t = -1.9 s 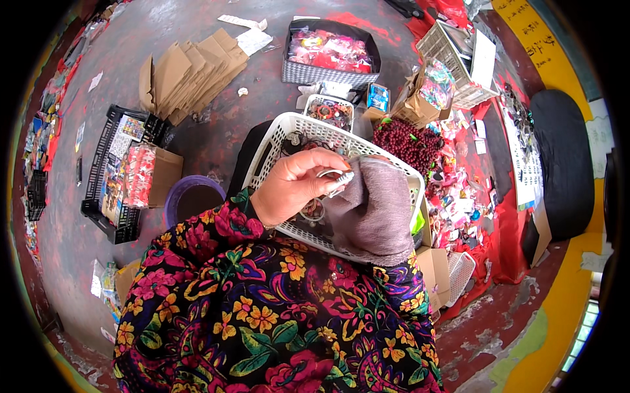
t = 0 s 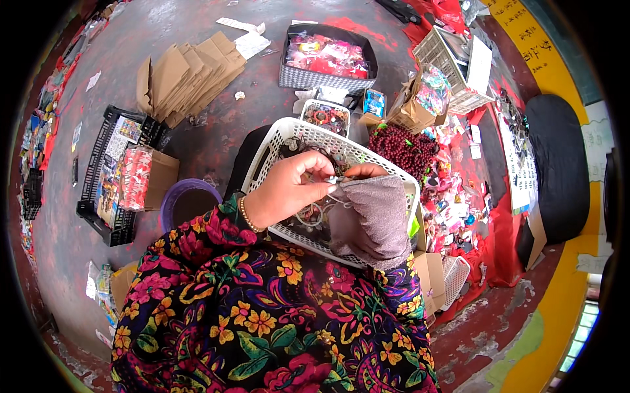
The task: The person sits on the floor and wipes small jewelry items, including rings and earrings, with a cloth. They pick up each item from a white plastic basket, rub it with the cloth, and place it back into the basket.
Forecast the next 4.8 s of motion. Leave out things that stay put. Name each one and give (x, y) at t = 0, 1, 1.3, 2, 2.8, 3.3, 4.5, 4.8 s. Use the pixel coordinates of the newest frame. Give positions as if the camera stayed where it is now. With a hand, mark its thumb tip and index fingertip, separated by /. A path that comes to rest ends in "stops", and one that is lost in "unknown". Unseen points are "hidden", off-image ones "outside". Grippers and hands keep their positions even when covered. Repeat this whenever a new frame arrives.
white elastic loop with charm: (337, 189) (334, 210) (335, 214) (334, 209) (336, 192) (344, 213) (340, 186) (338, 197)
left hand: (330, 190)/(333, 178) (323, 204)/(326, 195) (323, 201)/(326, 193) (322, 212)/(330, 191) (330, 186)/(334, 187) (345, 203)/(348, 210) (330, 187)/(336, 190) (334, 189)/(336, 203)
right hand: (344, 194)/(346, 178) (343, 228)/(331, 208) (341, 229)/(332, 207) (342, 214)/(341, 198) (342, 196)/(343, 176) (349, 201)/(352, 182) (356, 178)/(345, 163) (344, 197)/(344, 184)

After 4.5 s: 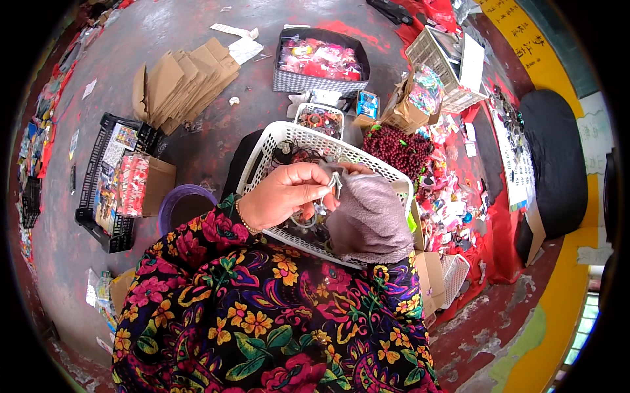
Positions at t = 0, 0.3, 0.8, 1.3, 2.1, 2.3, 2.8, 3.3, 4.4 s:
mauve wiping cloth: (372, 217) (370, 218) (372, 209) (368, 222) (368, 227) (373, 237) (365, 233) (367, 230) (369, 209)
white elastic loop with charm: (334, 187) (332, 198) (335, 202) (327, 211) (300, 160) (284, 140) (299, 104) hidden hidden
left hand: (323, 189)/(330, 191) (328, 190)/(329, 204) (326, 196)/(328, 203) (325, 200)/(321, 211) (276, 143)/(287, 143) (268, 121)/(280, 121) (303, 86)/(306, 86) (308, 96)/(311, 97) (283, 160)/(285, 153)
right hand: (349, 179)/(338, 164) (337, 198)/(338, 185) (339, 200)/(340, 180) (332, 204)/(330, 194) (328, 229)/(326, 220) (330, 241)/(322, 230) (327, 237)/(316, 228) (335, 230)/(326, 223) (344, 234)/(358, 184)

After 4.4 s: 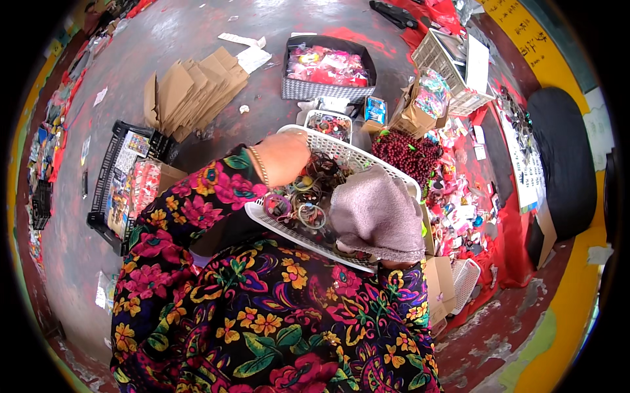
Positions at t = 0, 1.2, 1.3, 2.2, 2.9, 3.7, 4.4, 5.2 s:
mauve wiping cloth: (376, 213) (386, 205) (383, 206) (384, 207) (372, 217) (376, 219) (382, 218) (385, 223)
rhinestone bow with dark band: hidden (331, 187) (339, 195) (343, 198) (351, 220) (351, 209) (334, 185) (334, 190)
left hand: (293, 166)/(295, 159) (325, 192)/(334, 195) (329, 201)/(338, 205) (332, 208)/(334, 213) (338, 218)/(342, 218) (334, 209)/(342, 210) (319, 191)/(333, 194) (323, 197)/(320, 210)
right hand: (352, 238)/(366, 188) (374, 198)/(384, 168) (355, 203)/(365, 167) (348, 210)/(365, 153) (342, 205)/(344, 177) (351, 210)/(352, 170) (351, 208)/(360, 162) (352, 213)/(353, 198)

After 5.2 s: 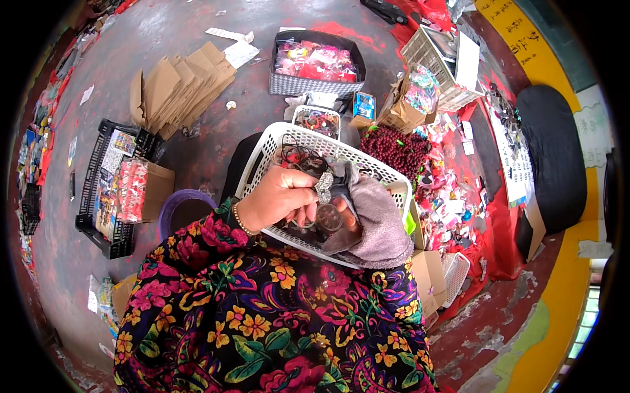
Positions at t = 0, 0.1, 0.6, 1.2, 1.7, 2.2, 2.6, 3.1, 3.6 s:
mauve wiping cloth: (376, 220) (379, 216) (373, 222) (381, 219) (366, 217) (364, 211) (364, 207) (358, 229) (363, 233)
rhinestone bow with dark band: (324, 188) (318, 185) (328, 197) (326, 156) (317, 152) (290, 141) (310, 204) (310, 208) (311, 211)
left hand: (312, 196)/(310, 209) (308, 191)/(306, 202) (312, 195)/(320, 187) (299, 160)/(306, 142) (312, 157)/(328, 157) (275, 132)/(302, 152) (305, 198)/(309, 217) (320, 201)/(313, 212) (308, 231)/(296, 239)
right hand: (342, 210)/(343, 196) (348, 198)/(350, 185) (344, 211)/(345, 185) (371, 182)/(357, 190) (338, 199)/(341, 176) (344, 201)/(338, 187) (348, 194)/(345, 175) (329, 213)/(324, 202) (330, 236)/(326, 222)

